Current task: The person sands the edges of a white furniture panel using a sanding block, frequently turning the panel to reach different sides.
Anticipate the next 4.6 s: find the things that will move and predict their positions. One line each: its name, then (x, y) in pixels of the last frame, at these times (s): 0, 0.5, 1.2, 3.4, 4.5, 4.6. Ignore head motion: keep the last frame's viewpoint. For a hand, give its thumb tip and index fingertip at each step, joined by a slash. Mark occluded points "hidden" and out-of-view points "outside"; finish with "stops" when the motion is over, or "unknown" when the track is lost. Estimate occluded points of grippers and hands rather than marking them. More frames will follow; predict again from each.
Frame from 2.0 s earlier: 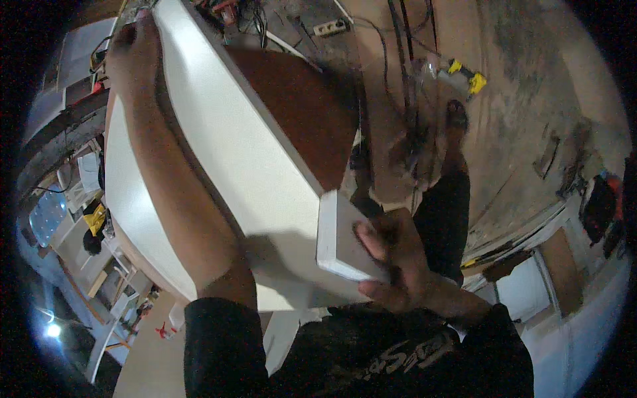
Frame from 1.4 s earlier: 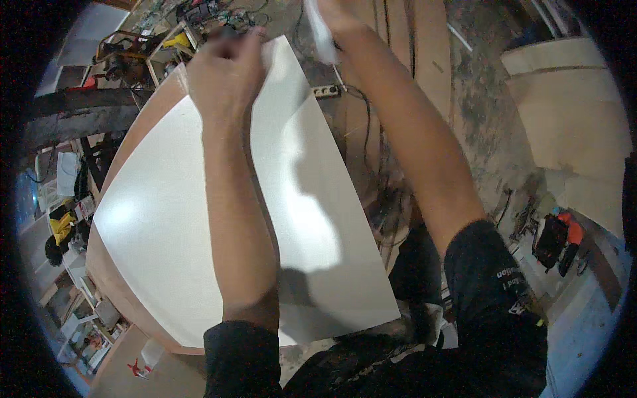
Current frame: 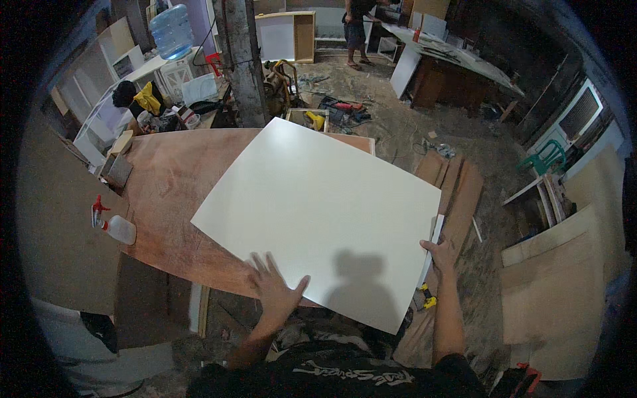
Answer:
white furniture panel: (320, 217) (324, 211) (336, 212) (279, 201) (326, 218) (323, 217)
white sanding block with reddish sandpaper: (431, 249) (422, 266) (373, 327) (415, 270) (423, 172) (419, 201)
left hand: (309, 277)/(269, 252) (279, 226)/(245, 226) (305, 170)/(277, 161) (392, 125)/(384, 118) (411, 131)/(401, 131) (406, 131)/(397, 129)
right hand: (423, 240)/(430, 231) (414, 257)/(417, 251) (365, 321)/(377, 317) (411, 264)/(404, 262) (424, 149)/(418, 158) (421, 181)/(417, 184)

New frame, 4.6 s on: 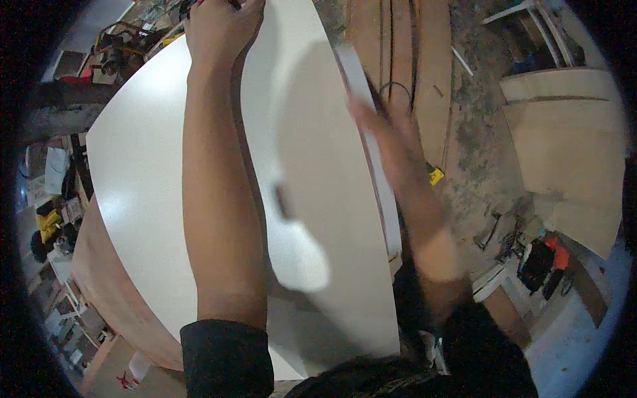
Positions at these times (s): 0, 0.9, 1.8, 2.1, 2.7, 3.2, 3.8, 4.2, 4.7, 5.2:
white furniture panel: (244, 184) (248, 188) (247, 178) (247, 170) (247, 170) (247, 170) (163, 219) (170, 229) (187, 209) (222, 193)
white sanding block with reddish sandpaper: (370, 149) (404, 246) (405, 287) (401, 326) (402, 344) (404, 342) (389, 358) (388, 347) (398, 274) (366, 137)
left hand: outside outside outside (352, 45)/(337, 35) (376, 292)/(394, 272) (380, 276)/(394, 262) outside outside outside outside
right hand: (357, 99)/(352, 91) (391, 223)/(394, 198) (393, 289)/(399, 261) (395, 319)/(392, 305) (399, 334)/(394, 317) (390, 346)/(402, 323) (378, 370)/(381, 336) (387, 369)/(385, 331) (411, 321)/(379, 238) (387, 205)/(367, 150)

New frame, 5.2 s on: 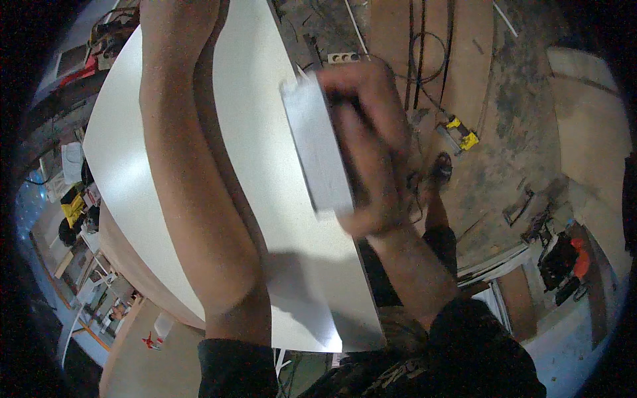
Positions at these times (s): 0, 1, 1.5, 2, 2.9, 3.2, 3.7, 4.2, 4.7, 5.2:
white furniture panel: (219, 174) (229, 168) (218, 163) (220, 151) (194, 173) (197, 188) (210, 266) stops
white sanding block with reddish sandpaper: (317, 147) (374, 252) outside outside outside (379, 236) (447, 308) (432, 303) (450, 277) (381, 253)
left hand: outside outside outside outside outside outside outside (316, 127)/(297, 85) outside outside
right hand: (335, 244)/(324, 160) (338, 227)/(337, 176) (313, 10)/outside outside outside (375, 220)/(368, 186) (496, 284)/(475, 279) (478, 286)/(440, 279) (464, 270)/(445, 254) (378, 284)/(383, 226)

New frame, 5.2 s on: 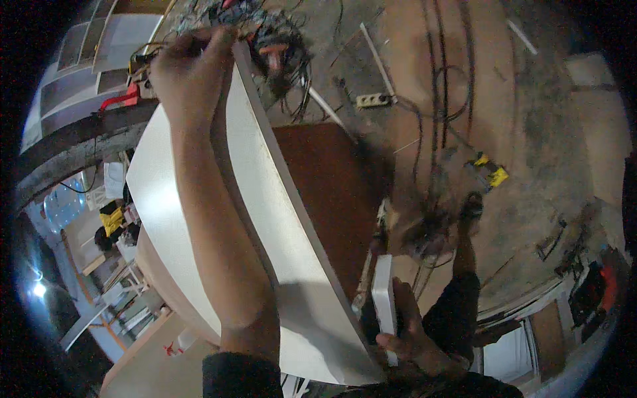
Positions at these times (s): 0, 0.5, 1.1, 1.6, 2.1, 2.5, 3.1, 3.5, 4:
white furniture panel: (219, 234) (219, 234) (219, 234) (222, 217) (226, 213) (227, 224) (235, 240) stops
white sanding block with reddish sandpaper: (384, 306) (349, 314) (360, 303) (332, 298) (239, 167) (257, 206) (412, 304) (473, 351) (452, 354)
left hand: (224, 34)/(219, 35) (233, 37)/(234, 43) (236, 46)/(224, 42) (167, 75)/(180, 85) (168, 86)/(184, 97) (173, 87)/(190, 100) (186, 71)/(176, 85) (219, 57)/(214, 43) (258, 171)/(251, 124)
right hand: (377, 334)/(390, 281) (347, 351)/(346, 295) (342, 331)/(351, 269) (321, 327)/(332, 267) (215, 137)/(231, 123) (224, 152)/(250, 121) (402, 286)/(415, 253) (482, 347)/(487, 333) (461, 355)/(464, 342)

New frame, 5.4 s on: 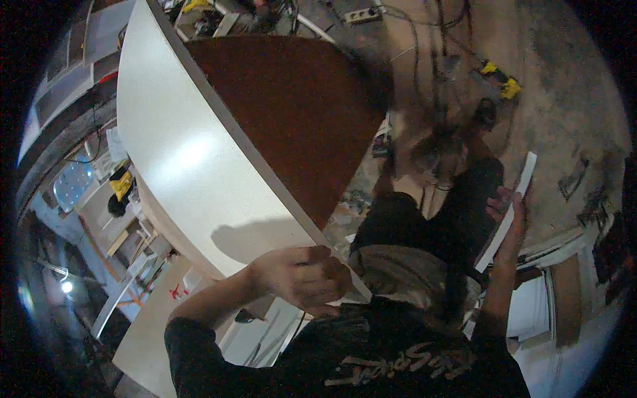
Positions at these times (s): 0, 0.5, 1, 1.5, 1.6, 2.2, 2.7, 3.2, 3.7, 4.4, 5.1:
white furniture panel: (204, 169) (218, 177) (239, 175) (259, 174) (242, 181) (225, 201) (232, 186) (228, 194) (194, 169) stops
white sanding block with reddish sandpaper: (506, 213) (320, 242) (313, 151) (336, 147) (374, 202) (373, 245) (380, 226) (350, 192) (468, 276) (468, 249) (549, 252)
left hand: (328, 308)/(331, 280) (171, 89)/(167, 82) unknown
right hand: (516, 198)/(511, 184) (323, 291)/(327, 227) (284, 188)/(322, 130) (293, 110)/(297, 100) (362, 201)/(374, 166) (349, 228)/(376, 195) (353, 215)/(378, 189) (306, 176)/(348, 144) (484, 265)/(479, 252) (491, 242)/(476, 229) (568, 231)/(556, 229)

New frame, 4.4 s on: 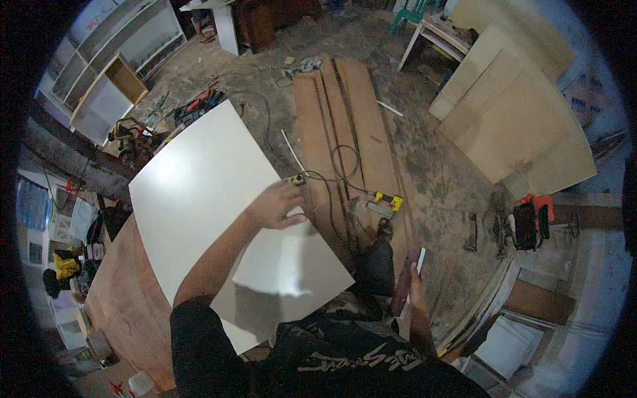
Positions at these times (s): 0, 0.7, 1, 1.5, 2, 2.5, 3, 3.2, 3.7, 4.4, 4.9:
white furniture panel: (229, 219) (229, 219) (229, 219) (229, 219) (229, 219) (229, 219) (235, 235) (248, 255) (235, 235) (243, 236) (229, 233)
white sanding block with reddish sandpaper: (408, 283) (476, 268) (483, 222) (424, 162) (348, 103) (273, 90) (229, 102) (248, 95) (139, 178) (254, 87) (206, 115)
left hand: (306, 216)/(304, 202) (229, 145)/(209, 136) (232, 150)/(203, 139) (234, 120)/(215, 123) (221, 122)/(213, 128) (199, 127)/(196, 140) (149, 184)/(135, 204) (133, 213)/(130, 233) (131, 213)/(138, 225) (126, 216)/(130, 223) (124, 215)/(129, 222)
right hand: (417, 262)/(406, 270) (478, 245)/(470, 254) (477, 201)/(473, 210) (408, 149)/(412, 156) (342, 108)/(350, 112) (262, 92)/(268, 97) (238, 88)/(223, 110) (262, 82)/(234, 110) (139, 170)/(142, 184) (266, 83)/(241, 101) (213, 113)/(201, 133)

